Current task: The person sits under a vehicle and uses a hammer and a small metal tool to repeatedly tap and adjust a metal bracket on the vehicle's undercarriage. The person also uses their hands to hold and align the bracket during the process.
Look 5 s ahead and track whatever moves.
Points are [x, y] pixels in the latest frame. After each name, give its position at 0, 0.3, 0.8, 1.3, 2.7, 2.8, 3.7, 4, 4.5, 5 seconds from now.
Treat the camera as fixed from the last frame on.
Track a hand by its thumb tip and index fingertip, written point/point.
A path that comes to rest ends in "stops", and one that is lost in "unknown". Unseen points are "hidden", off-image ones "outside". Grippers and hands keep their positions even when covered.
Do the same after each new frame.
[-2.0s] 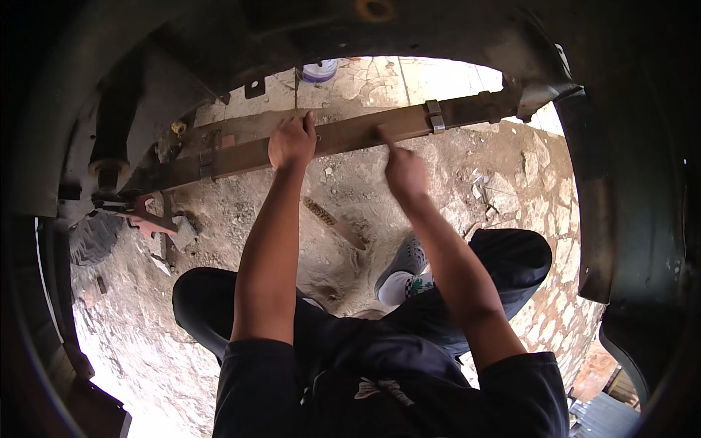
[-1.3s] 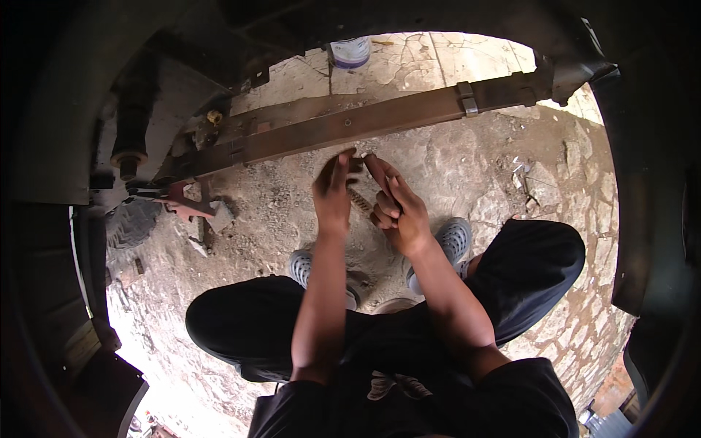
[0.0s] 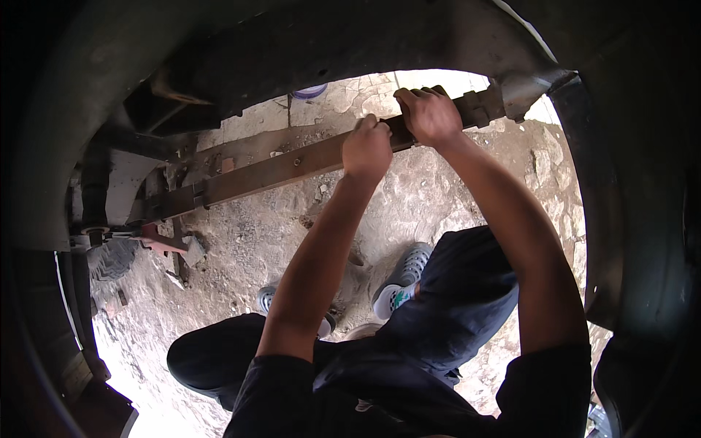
folded brown sandpaper: hidden hidden [382, 136] [390, 126] [393, 133] [393, 133] [390, 124] [393, 128] [389, 110] [397, 132]
left hand: [391, 130]/[387, 131] [392, 119]/[388, 122] [394, 149]/[392, 137] [401, 147]/[396, 127] [402, 166]/[395, 130] [402, 163]/[396, 128] [391, 143]/[392, 123] [393, 145]/[392, 132] [395, 129]/[392, 116] [402, 146]/[398, 131]
right hand: [405, 103]/[405, 101] [402, 98]/[407, 100] [398, 98]/[408, 102] [401, 98]/[408, 102] [422, 92]/[424, 94] stops

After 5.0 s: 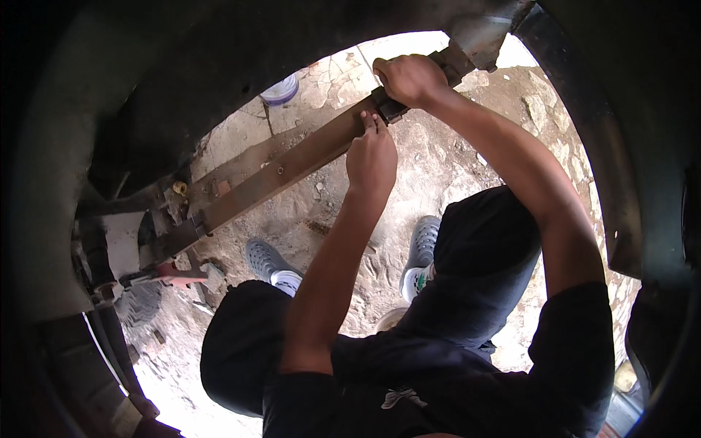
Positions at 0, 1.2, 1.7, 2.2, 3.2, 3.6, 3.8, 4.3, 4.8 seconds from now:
folded brown sandpaper: [369, 116] [338, 138] [295, 219] [306, 199] [280, 156] [262, 164] [298, 145] [326, 128] [284, 201]
left hand: [378, 129]/[370, 115] [339, 150]/[344, 130] [280, 217]/[289, 202] [298, 201]/[302, 192] [290, 170]/[284, 151] [282, 173]/[280, 164] [303, 153]/[302, 143] [334, 135]/[332, 125] [289, 195]/[281, 189]
right hand: [384, 72]/[384, 70] [379, 71]/[384, 67] [379, 72]/[388, 70] [379, 70]/[390, 70] [382, 69]/[397, 71] [381, 69]/[398, 71] [377, 72]/[392, 74] [377, 70]/[387, 68] [378, 67]/[388, 67]

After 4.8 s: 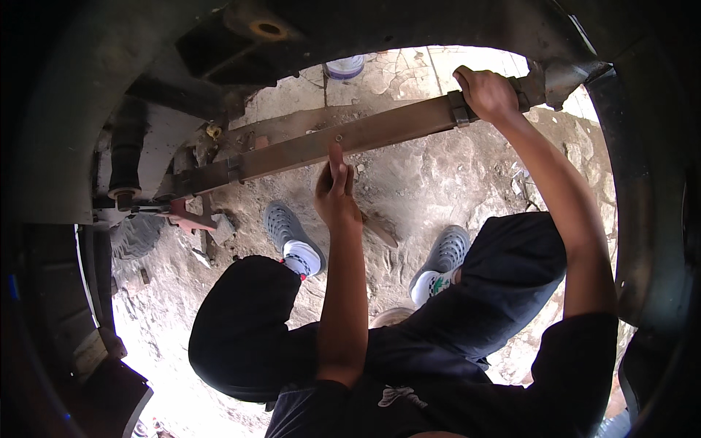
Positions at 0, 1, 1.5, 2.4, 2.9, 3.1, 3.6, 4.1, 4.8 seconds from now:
folded brown sandpaper: [333, 171] [321, 169] [320, 164] [339, 159] [321, 163] [361, 154] [364, 152] [337, 157] [386, 149]
left hand: [341, 166]/[332, 158] [330, 156]/[320, 161] [331, 152]/[327, 158] [326, 146]/[341, 161] [310, 150]/[327, 161] [349, 144]/[361, 160] [355, 141]/[368, 158] [330, 145]/[344, 157] [375, 139]/[381, 152]

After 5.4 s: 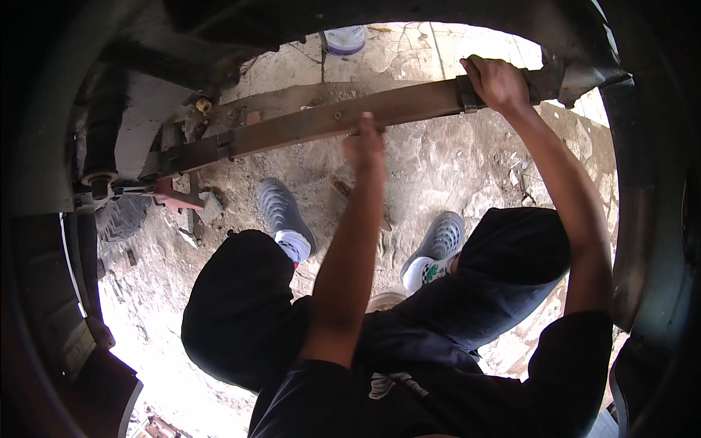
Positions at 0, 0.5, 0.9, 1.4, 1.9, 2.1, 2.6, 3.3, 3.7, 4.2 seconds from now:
folded brown sandpaper: [376, 128] [408, 125] [431, 126] [412, 121] [415, 118] [464, 115] [427, 118] [456, 123] [426, 121] [423, 121]
left hand: [367, 113]/[377, 129] [401, 106]/[409, 125] [419, 107]/[430, 128] [409, 103]/[419, 122] [411, 101]/[425, 118] [455, 99]/[469, 119] [419, 101]/[430, 117] [446, 102]/[456, 127] [419, 99]/[433, 123] [416, 97]/[429, 121]

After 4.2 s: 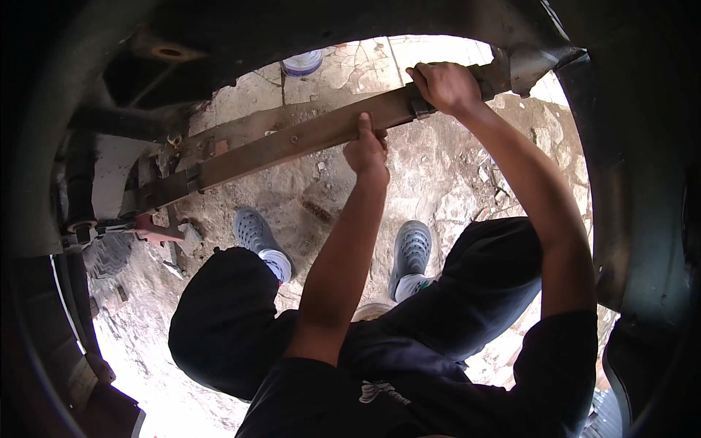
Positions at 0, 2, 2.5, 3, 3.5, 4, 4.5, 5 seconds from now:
folded brown sandpaper: [378, 134] [358, 165] [412, 89] [368, 112] [387, 105] [397, 91] [385, 101] [385, 97]
left hand: [368, 111]/[384, 132] [342, 172]/[346, 167] [306, 133]/[304, 130] [306, 137]/[301, 132] [293, 139]/[285, 133] [280, 132]/[277, 129] [283, 137]/[280, 136] [283, 131]/[279, 130]
right hand: [413, 72]/[426, 76] [365, 179]/[358, 155] [405, 100]/[406, 91] [374, 122]/[367, 107] [384, 110]/[383, 108] [395, 98]/[393, 93] [373, 105]/[378, 97] [377, 102]/[380, 97]

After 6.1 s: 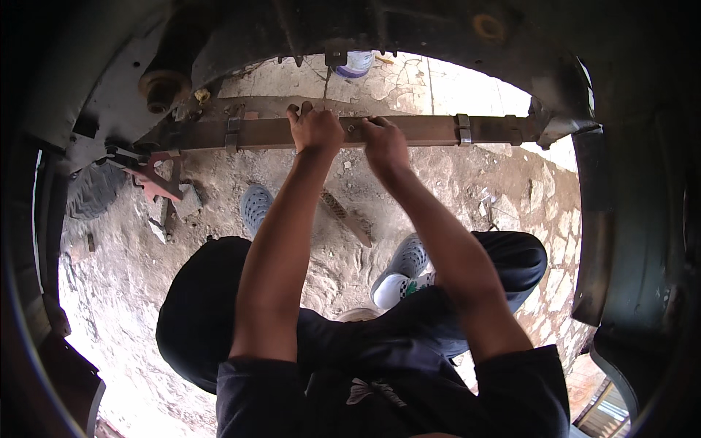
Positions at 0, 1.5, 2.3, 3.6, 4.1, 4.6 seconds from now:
folded brown sandpaper: [368, 123] [381, 127] [352, 209] [383, 100] [372, 135] [379, 128]
left hand: [337, 120]/[326, 123] [347, 129]/[324, 122] [341, 199]/[344, 198] [327, 134]/[320, 133] [350, 127]/[347, 114] [355, 118]/[334, 83]
right hand: [367, 126]/[364, 119] [385, 142]/[375, 124] [357, 217]/[370, 180] [386, 106]/[379, 95] [379, 143]/[368, 133] [383, 139]/[375, 129]

